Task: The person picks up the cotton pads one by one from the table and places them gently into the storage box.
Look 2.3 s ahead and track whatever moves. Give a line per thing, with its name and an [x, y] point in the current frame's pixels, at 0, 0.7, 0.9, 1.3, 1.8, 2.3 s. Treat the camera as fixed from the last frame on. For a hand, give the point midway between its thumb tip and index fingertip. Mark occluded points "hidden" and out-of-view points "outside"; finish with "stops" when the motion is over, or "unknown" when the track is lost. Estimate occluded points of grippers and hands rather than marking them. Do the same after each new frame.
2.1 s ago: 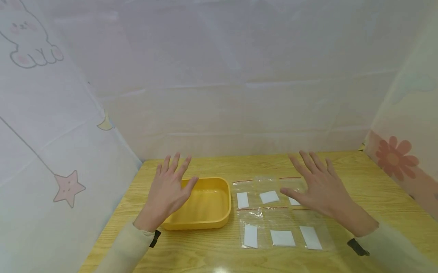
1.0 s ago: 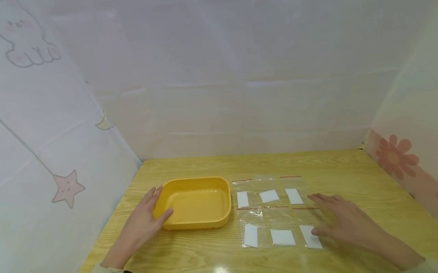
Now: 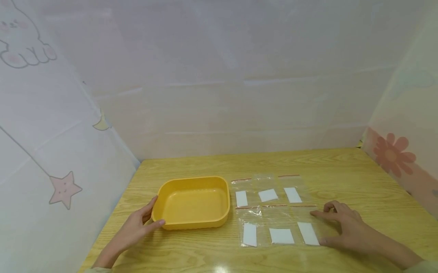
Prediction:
cotton pad in clear zip bag: [311, 228] [309, 228] [308, 228] [308, 230] [306, 222] [285, 199]
right hand: [319, 228] [317, 231] [318, 231] [317, 231] [315, 222] [294, 198]

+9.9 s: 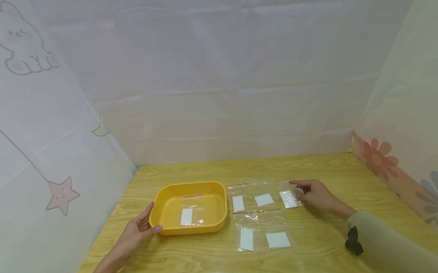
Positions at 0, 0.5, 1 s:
cotton pad in clear zip bag: [289, 195] [289, 187] [272, 179]
right hand: [297, 191] [295, 188] [277, 178]

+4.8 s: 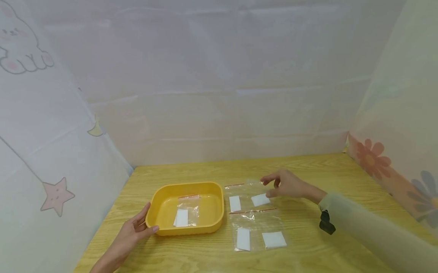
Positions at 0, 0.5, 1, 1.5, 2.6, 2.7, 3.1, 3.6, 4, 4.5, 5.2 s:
cotton pad in clear zip bag: [259, 195] [259, 195] [260, 195] [262, 193] [261, 194] [261, 193] [264, 194] [261, 192] [253, 182] [223, 176] [189, 200]
right hand: [268, 189] [270, 197] [271, 195] [271, 199] [270, 192] [270, 192] [272, 192] [267, 191] [259, 181] [229, 175] [192, 199]

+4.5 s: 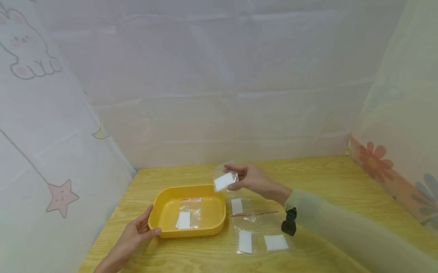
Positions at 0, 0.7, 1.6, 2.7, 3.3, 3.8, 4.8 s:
cotton pad in clear zip bag: [225, 178] [191, 202] [187, 212] [188, 214] stops
cotton pad in clear zip bag: [274, 235] [274, 235] [274, 235] [274, 235] [274, 235] [274, 235] [272, 224]
right hand: [230, 177] [194, 201] [190, 212] [196, 214] [204, 205] [260, 212] [283, 225]

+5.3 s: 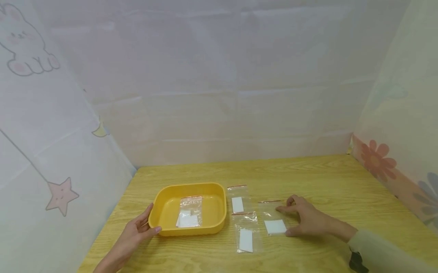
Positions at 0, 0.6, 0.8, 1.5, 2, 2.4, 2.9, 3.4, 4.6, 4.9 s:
cotton pad in clear zip bag: [274, 219] [274, 222] [274, 222] [276, 213] [265, 201] [239, 186] [210, 189] [194, 199] [189, 212] [188, 213]
right hand: [285, 222] [285, 224] [284, 222] [283, 214] [270, 199] [244, 189] [212, 190] [196, 202] [192, 213] [196, 213]

